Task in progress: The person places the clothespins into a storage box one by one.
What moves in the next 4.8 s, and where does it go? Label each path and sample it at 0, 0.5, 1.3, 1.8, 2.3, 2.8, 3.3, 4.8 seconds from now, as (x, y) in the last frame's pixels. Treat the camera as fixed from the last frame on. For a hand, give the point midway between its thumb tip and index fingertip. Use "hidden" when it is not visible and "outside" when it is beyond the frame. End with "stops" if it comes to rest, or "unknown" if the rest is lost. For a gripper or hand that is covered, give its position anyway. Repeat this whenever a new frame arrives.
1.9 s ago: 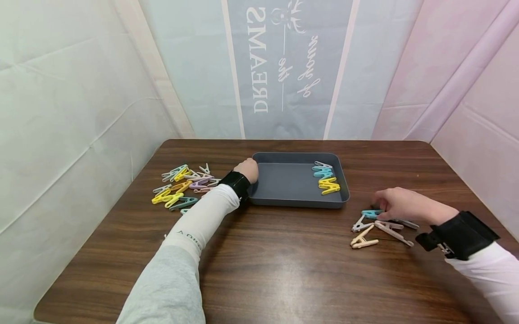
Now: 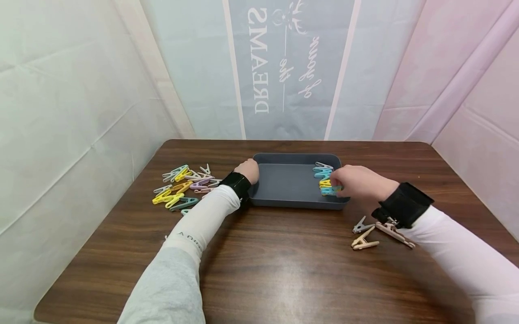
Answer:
pale grey-blue clothespin: (362, 226) (362, 226) (362, 226) (362, 226) (362, 226) (357, 222) (356, 221) (327, 196)
right hand: (342, 194) (341, 197) (341, 196) (349, 194) (365, 224) (368, 225) (370, 225) (340, 200)

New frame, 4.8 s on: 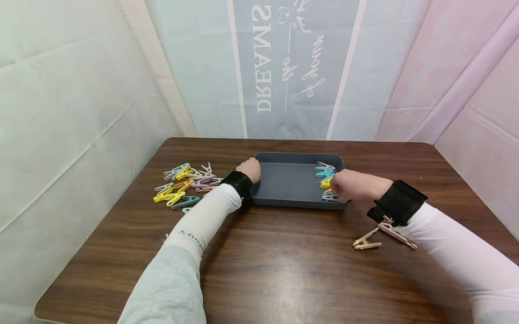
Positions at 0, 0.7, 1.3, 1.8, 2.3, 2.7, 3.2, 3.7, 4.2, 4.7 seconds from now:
cream clothespin: (367, 241) (367, 241) (367, 241) (367, 241) (365, 241) (364, 239) (360, 227) (331, 185) (310, 163) (303, 168)
right hand: (343, 200) (345, 199) (355, 197) (372, 243) (376, 244) (378, 244) (372, 233) (344, 191) (320, 166) (314, 168)

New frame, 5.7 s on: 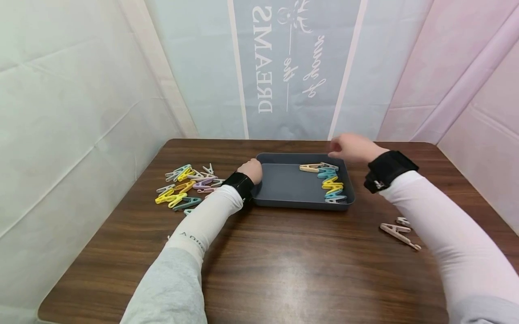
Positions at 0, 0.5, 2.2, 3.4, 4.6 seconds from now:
grey clothespin: (404, 221) (404, 221) hidden (314, 169) (316, 176)
right hand: (336, 155) (381, 180) unknown

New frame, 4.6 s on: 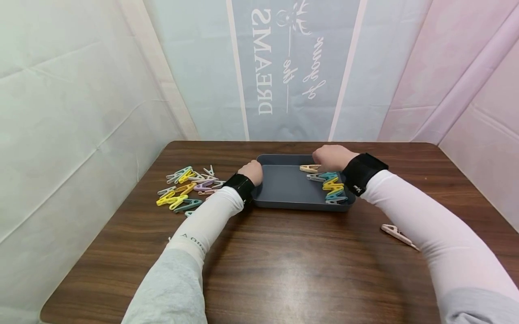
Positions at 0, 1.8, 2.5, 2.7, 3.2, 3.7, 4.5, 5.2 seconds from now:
pale pink long clothespin: (397, 234) (396, 234) (389, 212) (387, 206) (347, 175) (318, 174) (314, 186) (318, 188)
right hand: (325, 169) (409, 238) unknown

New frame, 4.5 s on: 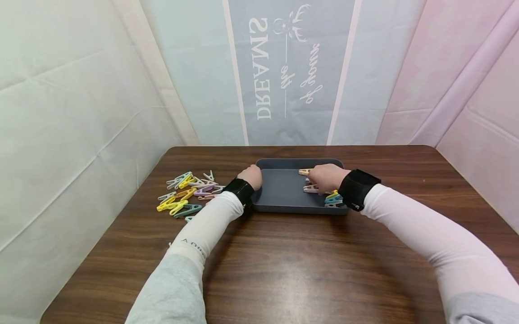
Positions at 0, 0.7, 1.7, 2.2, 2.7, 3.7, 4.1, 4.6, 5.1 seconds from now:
white clothespin: (208, 176) (208, 176) (208, 176) (208, 176) (208, 176) (213, 176) (221, 162) (262, 161) (293, 178)
left hand: (260, 173) (260, 173) (260, 176) (248, 168) (209, 167) (210, 173) (219, 162) (260, 162) (291, 181)
right hand: (322, 192) (345, 171) (350, 179) stops

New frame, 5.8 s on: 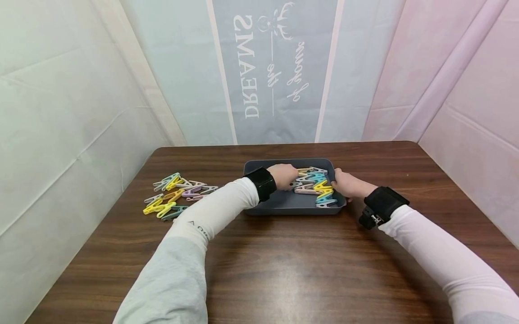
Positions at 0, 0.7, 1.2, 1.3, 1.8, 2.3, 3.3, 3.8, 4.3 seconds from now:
pink clothespin: (204, 200) (204, 200) (204, 200) (204, 200) (204, 200) (205, 200) (285, 195) (301, 200) (310, 198)
left hand: (295, 187) (265, 168) (215, 184) (209, 189) (204, 201) (203, 205) (283, 198) (301, 200) (311, 199)

